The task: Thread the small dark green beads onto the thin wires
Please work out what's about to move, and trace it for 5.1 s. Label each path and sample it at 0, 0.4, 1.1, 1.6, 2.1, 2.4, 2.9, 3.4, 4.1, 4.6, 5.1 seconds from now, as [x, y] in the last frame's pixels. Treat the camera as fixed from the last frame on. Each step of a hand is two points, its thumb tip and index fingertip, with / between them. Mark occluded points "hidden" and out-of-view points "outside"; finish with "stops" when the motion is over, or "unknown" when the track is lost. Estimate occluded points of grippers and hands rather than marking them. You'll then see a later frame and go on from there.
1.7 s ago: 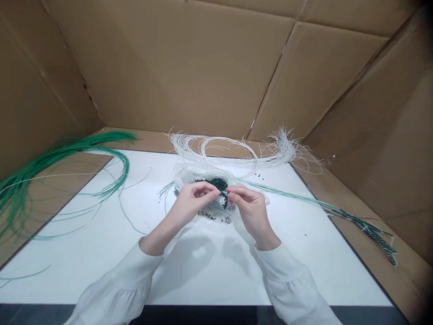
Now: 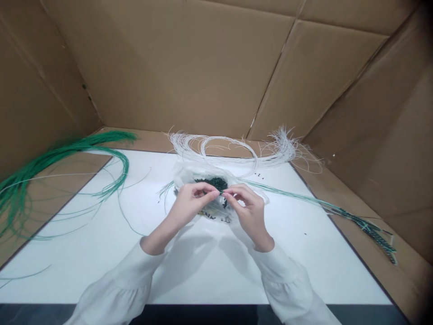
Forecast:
thin green and white wire pair: [221, 192] [218, 192] [217, 192] [219, 188] [214, 191] [213, 190] [213, 187] [217, 189] [222, 190] stops
left hand: [219, 193]/[219, 197] [217, 188]/[220, 197] [213, 195]/[212, 198] [212, 190]/[215, 193] [213, 191]/[213, 194] [214, 190]/[212, 191] [215, 187]/[212, 190] [216, 189]/[215, 193] [222, 192]/[221, 196] stops
right hand: [226, 194]/[223, 195] [225, 195]/[222, 199] [227, 191]/[224, 194] [234, 186]/[232, 188] [225, 197]/[217, 198] [224, 203]/[219, 208] [224, 200]/[222, 203] [225, 193]/[222, 190] [231, 192]/[232, 189] [231, 193]/[233, 183] [230, 194]/[230, 185]

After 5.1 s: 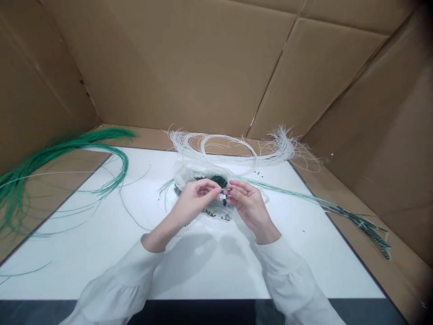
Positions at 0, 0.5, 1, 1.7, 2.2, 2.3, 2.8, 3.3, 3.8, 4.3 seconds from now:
thin green and white wire pair: [223, 190] [219, 186] [213, 184] [223, 188] [223, 188] [223, 188] [220, 190] stops
left hand: [223, 190]/[222, 194] [218, 185]/[216, 189] [214, 184]/[212, 188] [219, 190]/[218, 194] [219, 190]/[219, 194] [219, 190]/[219, 194] [217, 191]/[220, 195] stops
right hand: [230, 191]/[230, 183] [226, 191]/[226, 184] [224, 192]/[218, 191] [231, 190]/[231, 189] [231, 190]/[231, 190] [231, 190]/[230, 189] [229, 192]/[224, 192] stops

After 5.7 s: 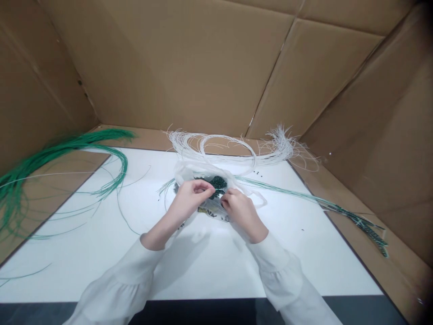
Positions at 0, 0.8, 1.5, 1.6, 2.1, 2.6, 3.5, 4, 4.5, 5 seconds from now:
right hand: [224, 200]/[222, 205] [229, 191]/[228, 187] [229, 191]/[229, 186] [229, 191]/[229, 186] [227, 192]/[223, 187] [229, 191]/[228, 184] [228, 192]/[225, 187] [227, 192]/[224, 193] [228, 189]/[225, 191] [227, 200]/[223, 205]

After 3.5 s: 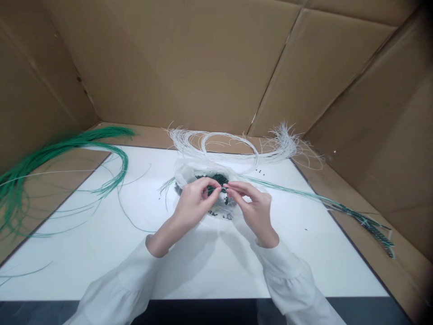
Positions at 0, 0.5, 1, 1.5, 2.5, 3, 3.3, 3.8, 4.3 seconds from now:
right hand: [230, 191]/[227, 185] [229, 191]/[226, 191] [230, 187]/[227, 189] [228, 198]/[224, 204] [231, 191]/[229, 189] stops

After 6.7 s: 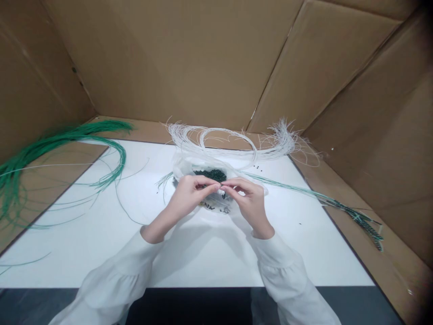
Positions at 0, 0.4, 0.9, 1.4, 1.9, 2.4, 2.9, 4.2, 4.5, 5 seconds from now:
left hand: [220, 187]/[222, 189] [219, 187]/[220, 187] [211, 173]/[214, 186] [213, 181]/[211, 183] [214, 181]/[213, 183] [218, 183]/[216, 184] [218, 182]/[217, 183] [219, 183]/[218, 184] stops
right hand: [223, 187]/[221, 187] [222, 187]/[221, 190] [223, 185]/[220, 188] [223, 190]/[218, 197] [223, 185]/[219, 187] [227, 182]/[227, 178] [229, 182]/[228, 180] [229, 185]/[229, 180] [228, 186]/[228, 183] [226, 188]/[227, 184]

